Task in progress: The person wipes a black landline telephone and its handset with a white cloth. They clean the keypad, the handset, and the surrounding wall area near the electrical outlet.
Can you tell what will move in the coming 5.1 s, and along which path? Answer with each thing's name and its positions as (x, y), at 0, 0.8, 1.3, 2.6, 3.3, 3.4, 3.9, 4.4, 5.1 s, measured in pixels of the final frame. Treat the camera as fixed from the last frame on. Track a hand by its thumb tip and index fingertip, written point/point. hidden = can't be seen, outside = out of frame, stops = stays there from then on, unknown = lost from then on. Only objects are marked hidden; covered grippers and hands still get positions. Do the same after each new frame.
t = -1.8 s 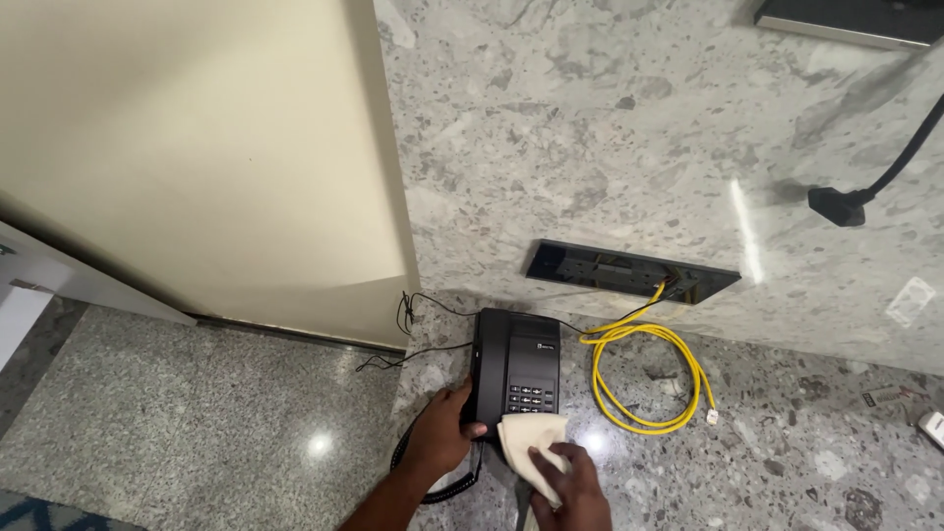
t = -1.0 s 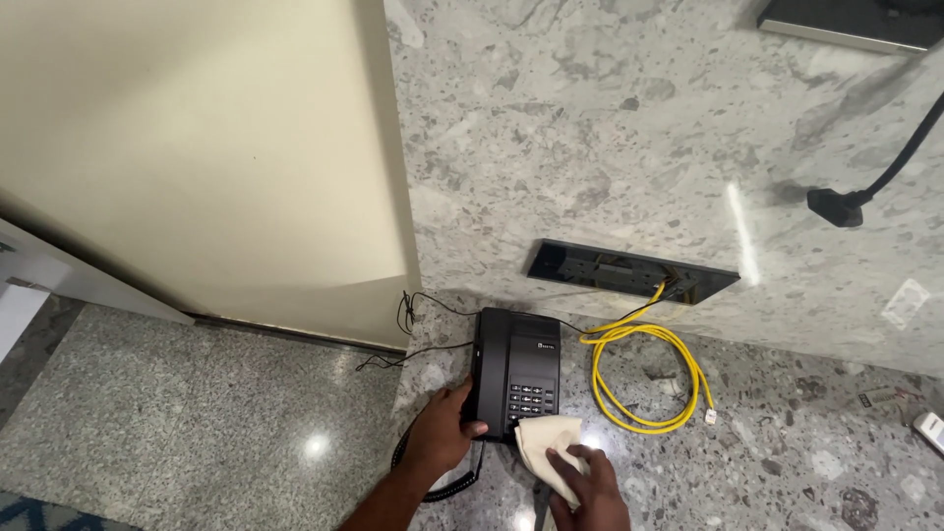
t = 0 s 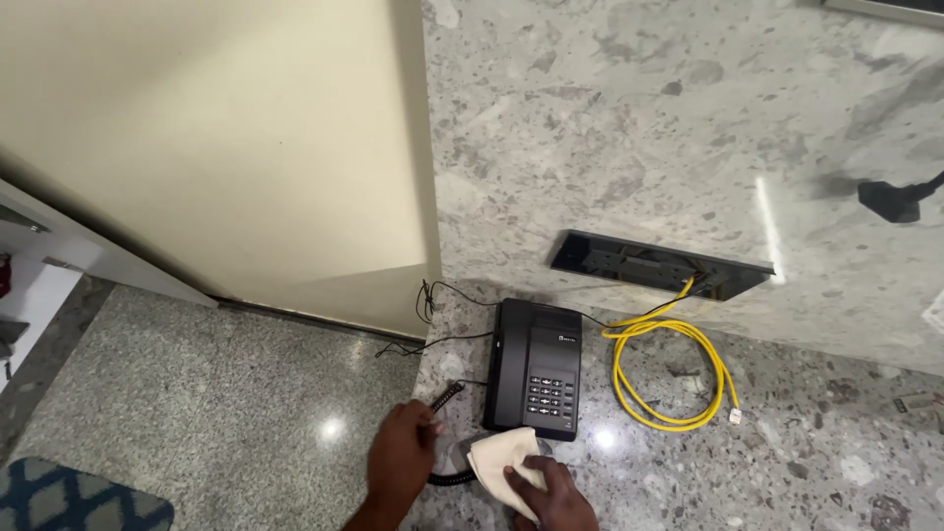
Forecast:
white cloth: (503, 462) (455, 463) (468, 458) (428, 443) (430, 404) (420, 414) (415, 405) (424, 393) (428, 386)
black coiled handset cord: (435, 475) (418, 441) (412, 444) (399, 451) (411, 453) (414, 467) (411, 458) stops
left hand: (440, 426)/(426, 421) (424, 448)/(408, 440) (421, 445)/(406, 439) (407, 461)/(406, 438) (411, 465)/(407, 445) (412, 464)/(406, 446) (410, 460)/(403, 454) (412, 464)/(405, 453) (416, 467)/(404, 455)
right hand: (523, 511)/(504, 470) (478, 521)/(461, 477) (496, 518)/(476, 474) (454, 492)/(433, 454) (452, 448)/(437, 411) (446, 456)/(426, 420) (440, 447)/(423, 412) (444, 438)/(431, 402) (454, 425)/(435, 397)

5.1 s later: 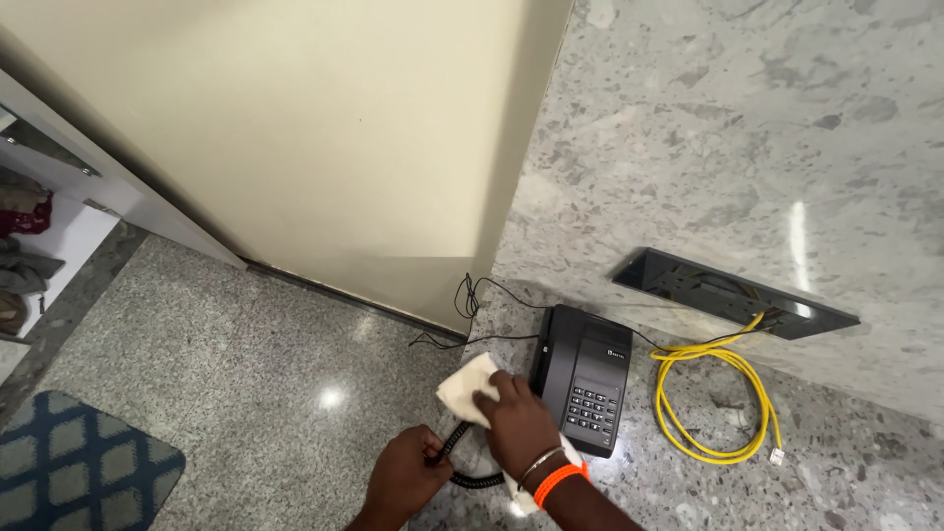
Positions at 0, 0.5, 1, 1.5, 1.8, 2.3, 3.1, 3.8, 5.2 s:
white cloth: (469, 388) (506, 346) (498, 357) (509, 314) (492, 357) (512, 305) (508, 396) (544, 337) (543, 431)
black coiled handset cord: (441, 457) (437, 455) (439, 455) (438, 452) (442, 447) (441, 453) (460, 447) (455, 458) (592, 473)
left hand: (447, 467)/(436, 454) (448, 467)/(435, 455) (445, 465)/(432, 452) (441, 472)/(432, 461) (439, 470)/(430, 459) (440, 473)/(432, 461) (437, 473)/(429, 464) (438, 475)/(430, 464) (489, 395)/(476, 394)
right hand: (492, 431)/(476, 400) (524, 385)/(511, 357) (519, 383)/(506, 366) (530, 342)/(514, 323) (512, 390)/(501, 367) (535, 333)/(526, 311) (536, 445)/(517, 402) (559, 376)/(551, 337) (570, 486)/(554, 440)

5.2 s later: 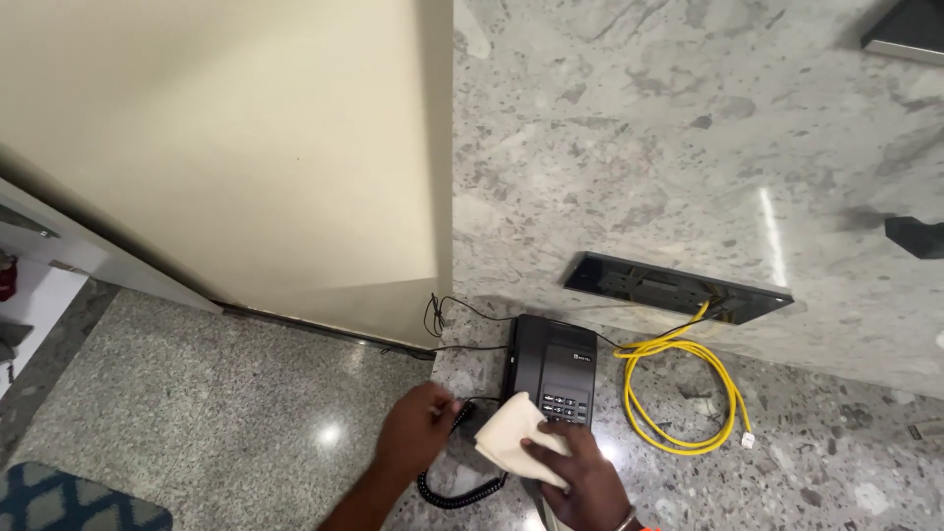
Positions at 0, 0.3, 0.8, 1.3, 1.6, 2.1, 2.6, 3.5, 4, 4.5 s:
white cloth: (515, 435) (575, 404) (573, 372) (572, 370) (572, 369) (571, 369) (574, 372) (571, 375) (579, 377) (541, 346)
black telephone handset: (528, 367) (541, 376) (563, 383) (556, 379) (557, 378) (563, 377) (562, 384) (498, 413) (473, 426) (472, 447)
black coiled handset cord: (423, 484) (423, 484) (423, 484) (423, 484) (423, 484) (423, 484) (474, 481) outside outside outside
left hand: (460, 406)/(447, 406) (528, 390)/(513, 371) (554, 407)/(512, 356) (549, 405)/(515, 363) (547, 404)/(515, 362) (550, 401)/(516, 363) (550, 396)/(515, 361) (497, 403)/(486, 365) (466, 394)/(482, 378) (473, 392)/(495, 379)
right hand: (545, 487)/(525, 443) (585, 453)/(585, 411) (566, 412)/(574, 365) (566, 412)/(571, 368) (565, 412)/(570, 367) (565, 412)/(570, 368) (563, 415)/(570, 369) (570, 417)/(573, 370) (583, 408)/(590, 374) (548, 384)/(548, 339)

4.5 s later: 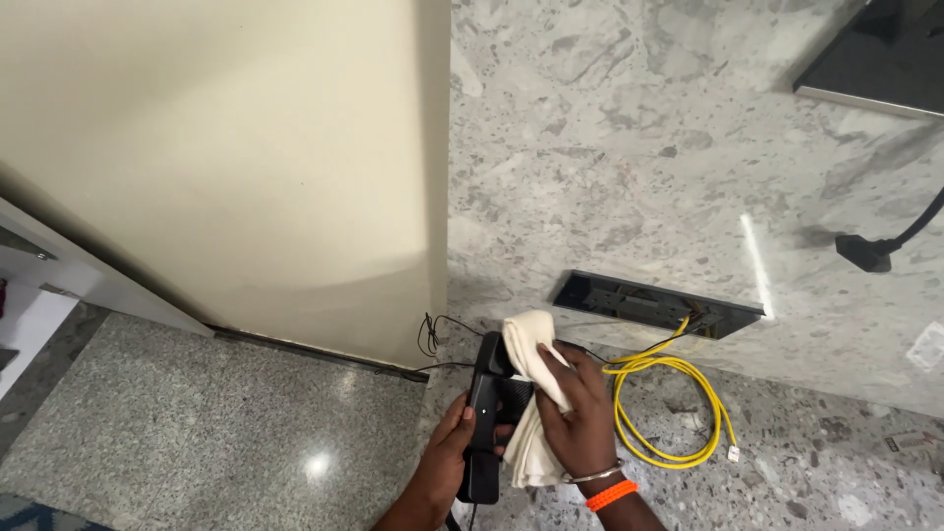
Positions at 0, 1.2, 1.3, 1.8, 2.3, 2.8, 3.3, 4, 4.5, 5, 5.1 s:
white cloth: (534, 355) (490, 371) (484, 372) (471, 389) (511, 333) (502, 347) (460, 360) (500, 316) (476, 325) (468, 365) (470, 364)
black telephone handset: (482, 414) (483, 430) (480, 426) (479, 437) (480, 396) (477, 389) (475, 410) (476, 381) (477, 388) (472, 412) (473, 414)
left hand: (470, 403)/(490, 391) (472, 401)/(489, 383) (471, 403)/(489, 385) (475, 395)/(494, 387) (469, 385)/(488, 366) (460, 381)/(482, 359) (463, 380)/(477, 362) (455, 374)/(476, 352) (465, 382)/(481, 353) stops
right hand: (541, 392)/(541, 348) (504, 425)/(491, 374) (503, 429)/(485, 379) (499, 449)/(474, 396) (524, 377)/(517, 329) (511, 397)/(503, 347) (489, 419)/(464, 366) (514, 369)/(504, 319) (498, 381)/(480, 331) (496, 425)/(471, 371) (496, 425)/(474, 372)

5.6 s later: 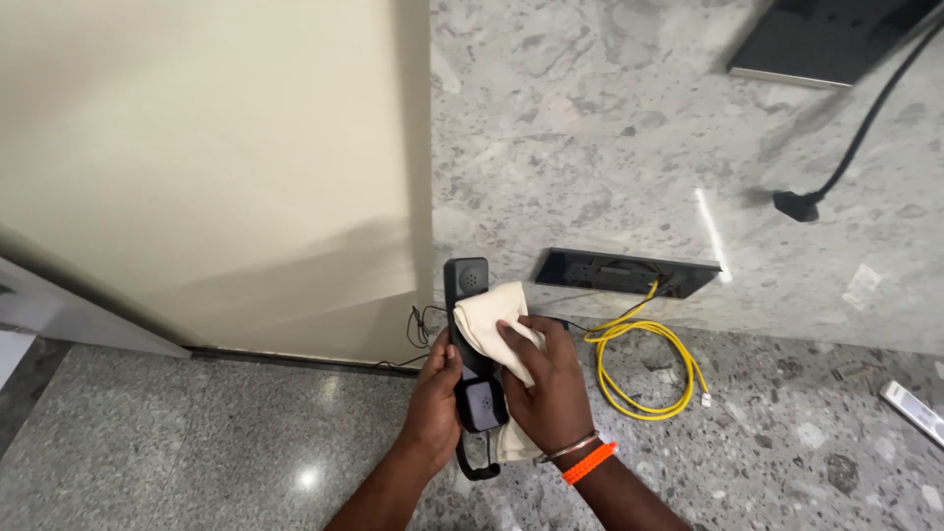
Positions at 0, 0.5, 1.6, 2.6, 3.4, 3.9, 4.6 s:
white cloth: (491, 322) (516, 294) (499, 289) (479, 345) (495, 315) (484, 349) (503, 379)
black telephone handset: (469, 353) (485, 354) (490, 355) (477, 389) (483, 364) (471, 309) (469, 333)
left hand: (453, 348)/(462, 323) (465, 354)/(477, 330) (471, 351)/(480, 327) (467, 362)/(472, 338) (464, 350)/(468, 326) (467, 358)/(466, 325) (456, 345)/(463, 320)
right hand: (511, 370)/(501, 325) (527, 343)/(526, 296) (521, 343)/(508, 293) (509, 396)/(486, 349) (517, 367)/(501, 317) (514, 403)/(491, 354) (529, 441)/(512, 385)

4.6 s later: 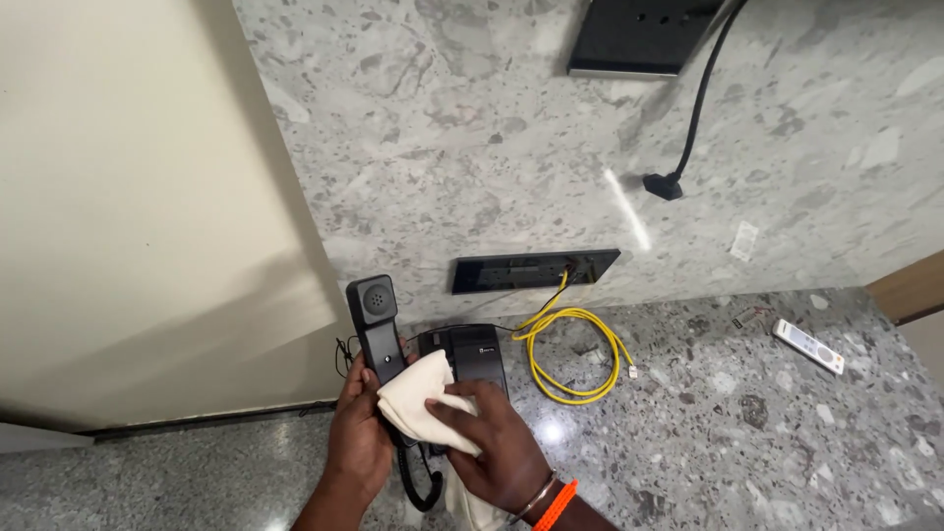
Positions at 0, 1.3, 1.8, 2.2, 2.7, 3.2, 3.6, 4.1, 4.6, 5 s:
white cloth: (420, 398) (418, 390) (437, 401) (412, 404) (401, 374) (416, 353) (440, 331) (422, 369) (408, 361) (434, 328)
black telephone handset: (386, 357) (406, 340) (392, 351) (401, 350) (407, 320) (424, 395) (421, 371) (400, 333) (424, 303) (418, 370)
left hand: (373, 372)/(380, 344) (397, 369)/(411, 340) (375, 355)/(393, 332) (382, 359)/(403, 336) (401, 380)/(410, 365) (406, 383)/(409, 355) (401, 371)/(412, 347) (398, 372)/(388, 340) (414, 377)/(419, 361) (398, 366)/(402, 342)
right hand: (455, 454)/(428, 402) (457, 445)/(429, 393) (466, 456)/(445, 406) (452, 459)/(427, 408) (439, 424)/(415, 377) (455, 399)/(432, 352) (462, 375)/(454, 330) (452, 422)/(429, 373) (442, 413)/(422, 365) (458, 380)/(441, 332)

